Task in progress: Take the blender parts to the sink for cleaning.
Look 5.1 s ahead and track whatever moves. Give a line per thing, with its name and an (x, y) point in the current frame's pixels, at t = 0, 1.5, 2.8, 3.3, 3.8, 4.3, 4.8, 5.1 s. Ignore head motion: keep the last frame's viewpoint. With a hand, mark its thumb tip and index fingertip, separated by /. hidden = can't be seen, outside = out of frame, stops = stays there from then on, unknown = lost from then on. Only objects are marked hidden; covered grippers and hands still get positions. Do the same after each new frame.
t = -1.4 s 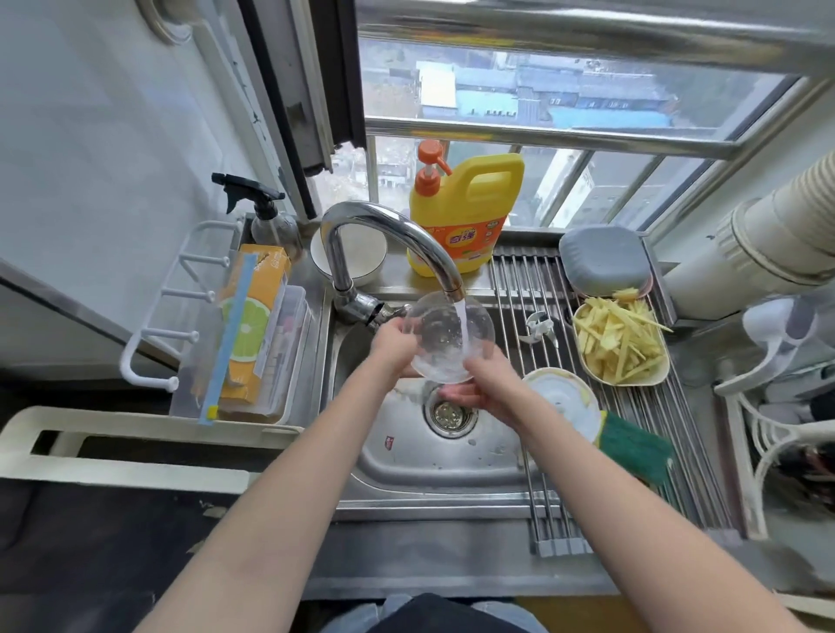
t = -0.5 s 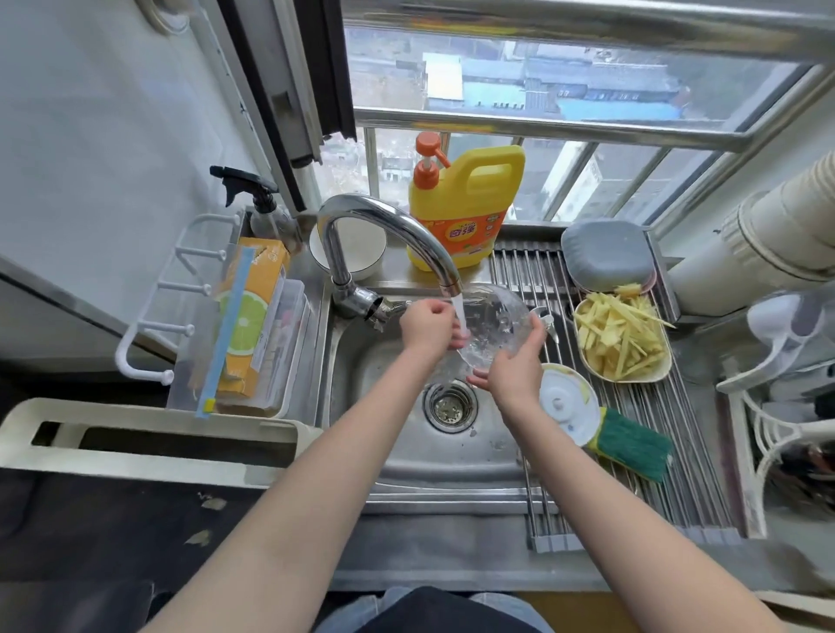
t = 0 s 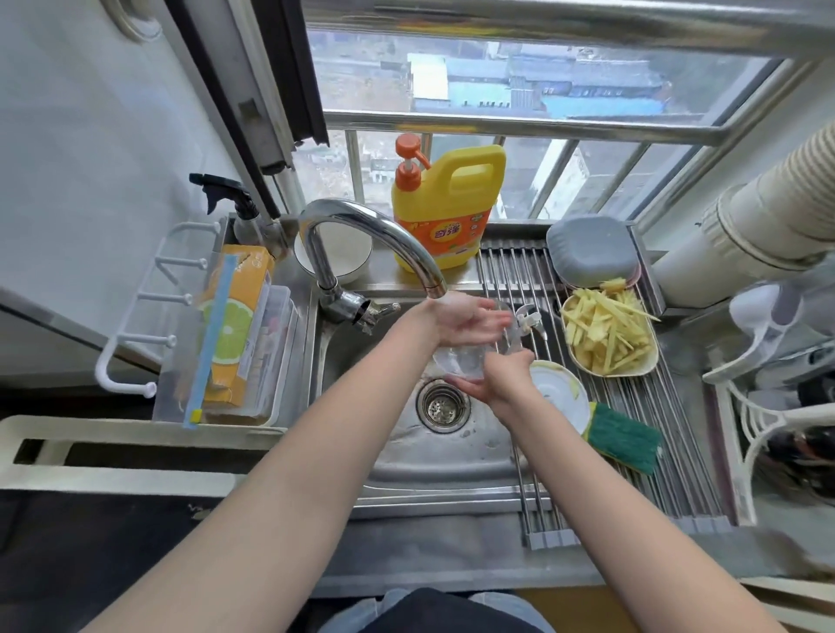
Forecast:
clear plastic blender bowl: (475, 347) (437, 335) (455, 345) (462, 317) (490, 314) (511, 317) (507, 315) (503, 312)
small blender blade with white shaft: (527, 320) (527, 320) (525, 321) (655, 377) hidden hidden hidden hidden
left hand: (483, 323)/(494, 315) (394, 347)/(399, 356) (405, 359)/(467, 311) (449, 331)/(443, 300) (488, 339)/(480, 282) (453, 328)/(434, 289) (520, 435)/(520, 425) (496, 429)/(502, 423)
right hand: (476, 363)/(496, 339) (413, 364)/(425, 324) (537, 329)/(523, 317) (672, 369)/(669, 369) (581, 326)/(591, 304) (493, 337)/(514, 275) (502, 346)/(503, 277) (495, 341)/(505, 272)

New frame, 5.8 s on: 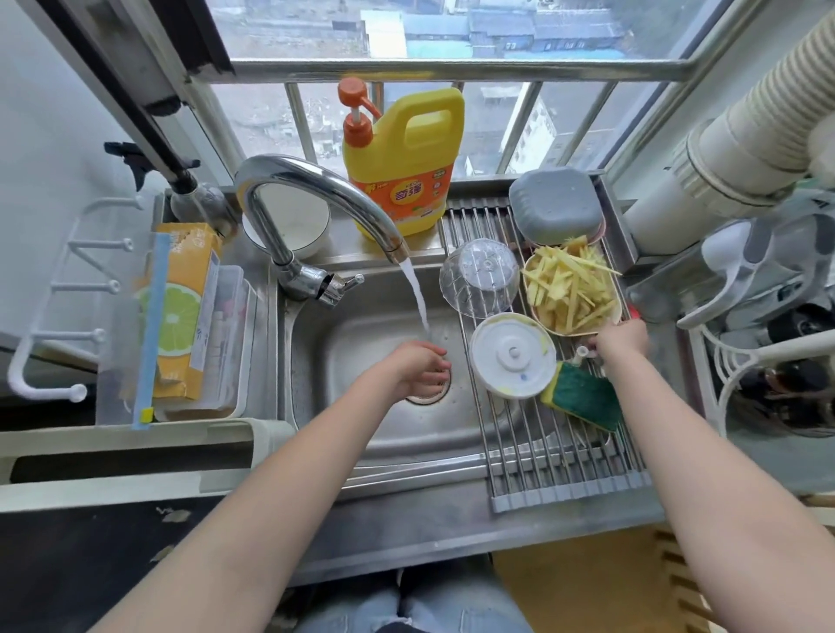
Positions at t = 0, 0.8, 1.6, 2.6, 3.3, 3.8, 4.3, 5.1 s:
round white blender lid: (513, 355) (515, 355) (401, 337) (394, 346) (366, 349) (369, 336) (380, 329) (401, 319)
left hand: (439, 367)/(446, 354) (482, 364)/(479, 360) (388, 329)/(377, 318) (377, 312)/(376, 312) (371, 321)/(368, 313) (370, 311)/(373, 297) (371, 304)/(373, 285) (390, 322)/(403, 312)
right hand: (607, 328)/(614, 331) (554, 372)/(557, 368) (428, 299)/(420, 295) (396, 300)/(396, 290) (407, 335)/(384, 309) (404, 302)/(393, 295) (398, 283)/(396, 290) (407, 275)/(424, 276)

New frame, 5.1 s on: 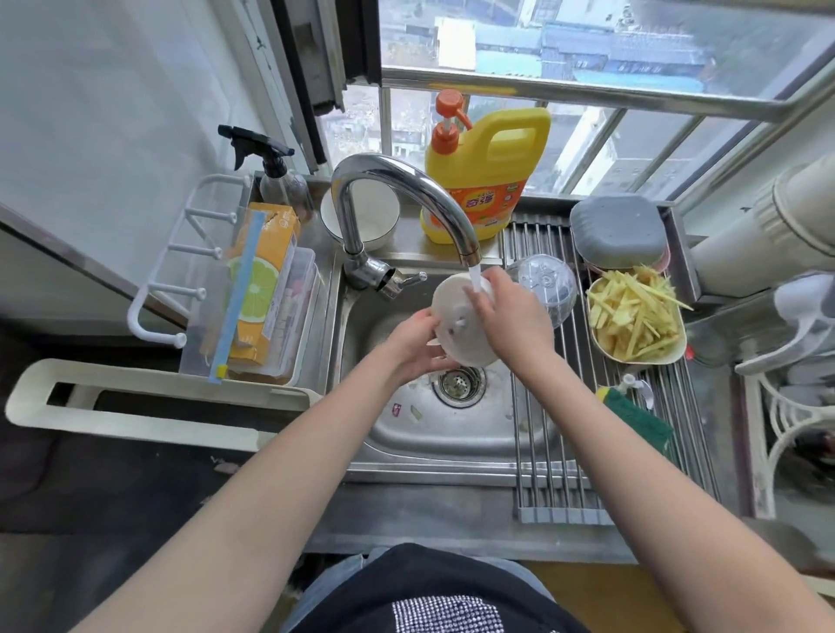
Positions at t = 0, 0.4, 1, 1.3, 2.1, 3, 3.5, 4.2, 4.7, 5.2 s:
round white blender lid: (466, 320) (476, 324) (465, 314) (452, 321) (466, 314) (471, 324) (474, 320) (487, 350) (475, 294) (467, 310)
left hand: (443, 322)/(456, 314) (446, 304)/(448, 309) (439, 339)/(451, 288) (417, 308)/(450, 307) (460, 285)/(462, 278) (458, 292)/(457, 298) (458, 266)/(451, 294) (483, 238)/(495, 267) (461, 303)/(467, 305) (461, 316)/(442, 314)
right hand: (470, 280)/(485, 283) (488, 266)/(500, 283) (513, 296)/(476, 296) (479, 295)/(475, 300) (499, 280)/(497, 298) (490, 281)/(502, 290) (507, 296)/(480, 308) (528, 328)/(515, 344) (516, 287)/(506, 291) (498, 297)/(490, 304)

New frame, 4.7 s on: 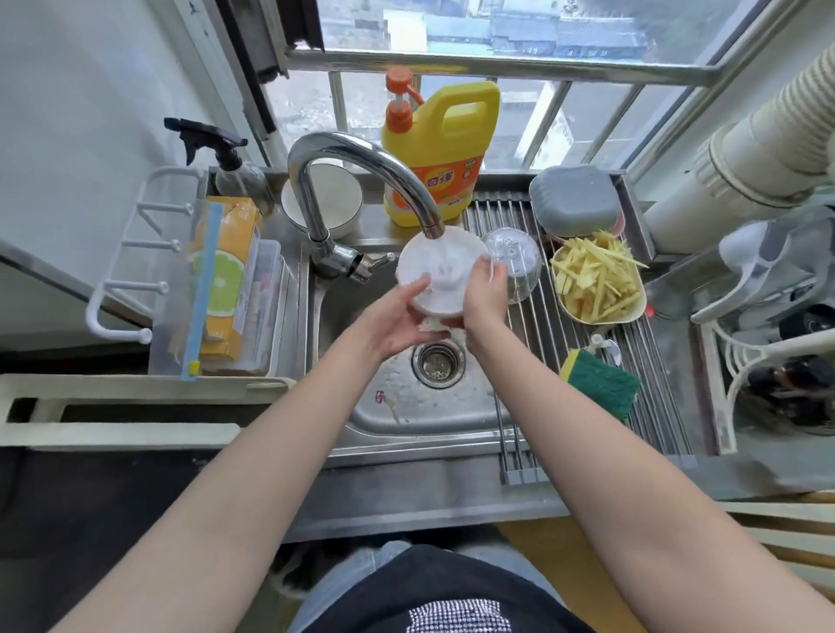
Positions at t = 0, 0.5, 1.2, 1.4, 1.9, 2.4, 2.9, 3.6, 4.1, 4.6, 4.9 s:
round white blender lid: (444, 270) (437, 287) (426, 288) (434, 299) (445, 313) (414, 324) (356, 378) (364, 360) (398, 338) (438, 344) (432, 351)
small blender blade with white shaft: (604, 346) (604, 346) (604, 346) (604, 346) (595, 337) (585, 327) (438, 269) (438, 276) (436, 275) hidden hidden
left hand: (430, 279)/(437, 283) (432, 293)/(413, 292) (395, 244)/(448, 282) (424, 262)/(451, 276) (452, 268)/(435, 282) (431, 284)/(404, 291) (371, 337)/(344, 346) (370, 292)/(357, 332) (418, 271)/(436, 255) (451, 277)/(448, 293) (435, 296)/(438, 315)
right hand: (482, 259)/(473, 265) (466, 271)/(460, 280) (436, 297)/(434, 273) (460, 278)/(452, 275) (580, 307)/(577, 323) (583, 331)/(591, 334) (438, 283)/(439, 269) (443, 272)/(449, 268) (441, 272)/(441, 270) (438, 285)/(442, 276) (419, 295)/(425, 293)

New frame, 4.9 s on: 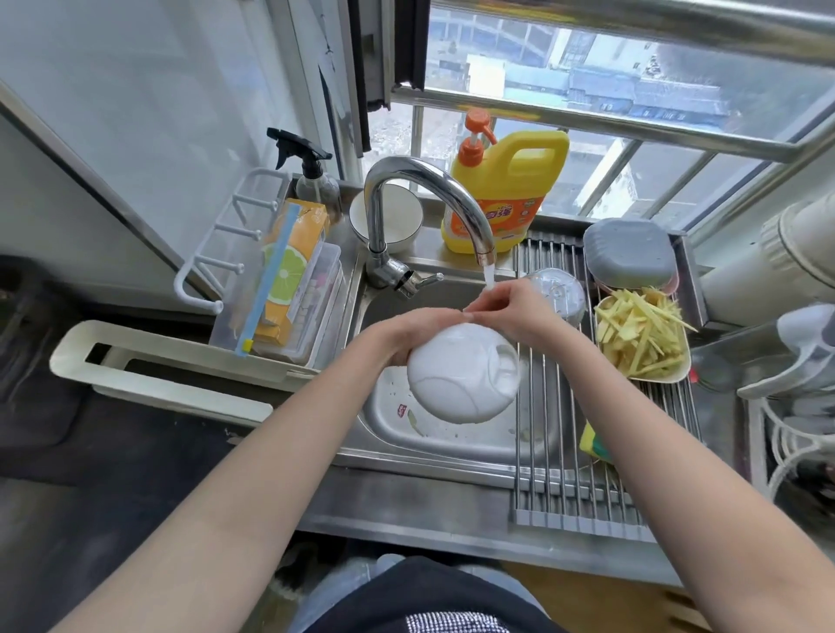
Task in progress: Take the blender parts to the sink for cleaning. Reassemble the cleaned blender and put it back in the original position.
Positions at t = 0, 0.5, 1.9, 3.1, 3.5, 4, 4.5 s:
clear plastic blender bowl: (556, 295) (556, 295) (476, 308) (454, 361) (219, 465) outside outside
round white blender lid: (463, 372) (455, 367) (414, 382) (378, 350) (129, 434) outside outside
left hand: (476, 320)/(475, 338) (451, 345)/(453, 363) (408, 397)/(425, 389) (334, 282)/(339, 308) (102, 361)/(111, 394) outside outside
right hand: (461, 316)/(466, 316) (435, 271)/(433, 266) (463, 344)/(459, 279) (429, 382)/(437, 299) (206, 469)/(231, 344) outside outside

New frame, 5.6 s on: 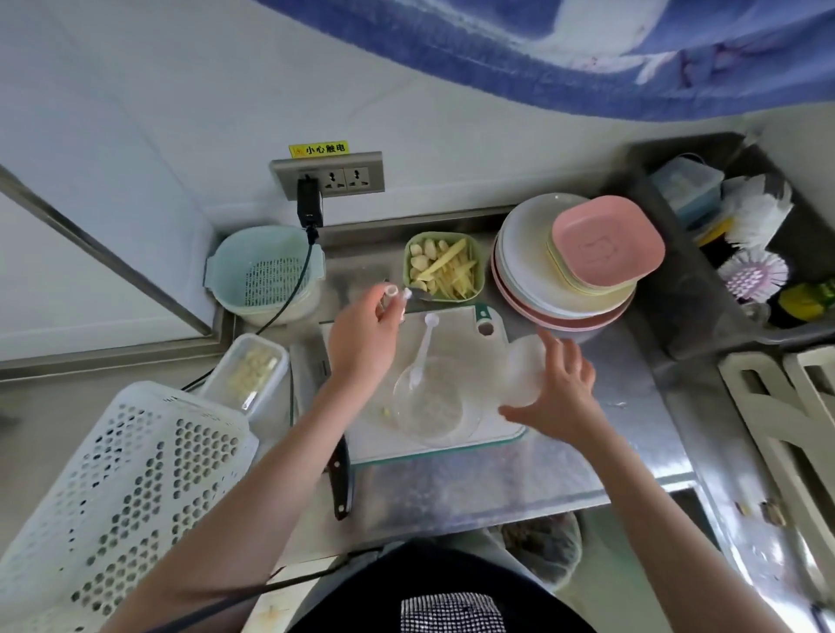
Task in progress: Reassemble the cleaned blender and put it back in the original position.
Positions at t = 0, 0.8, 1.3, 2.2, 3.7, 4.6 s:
clear plastic blender bowl: (436, 399) (436, 399) (436, 399) (428, 405) (353, 395) (349, 413)
round white blender lid: (527, 372) (514, 382) (514, 382) (514, 382) (377, 378) (366, 394)
small blender blade with white shaft: (395, 296) (426, 390) (436, 399) (423, 405) hidden hidden
left hand: (400, 290)/(397, 292) (427, 396)/(424, 406) (376, 366)/(378, 371) (399, 417)/(396, 407) (341, 343)/(391, 343) (366, 346)/(406, 365)
right hand: (498, 410)/(544, 325) (428, 399)/(432, 384) (448, 404)/(447, 393) (431, 403)/(428, 393) (371, 442)/(361, 327) (364, 449)/(335, 343)

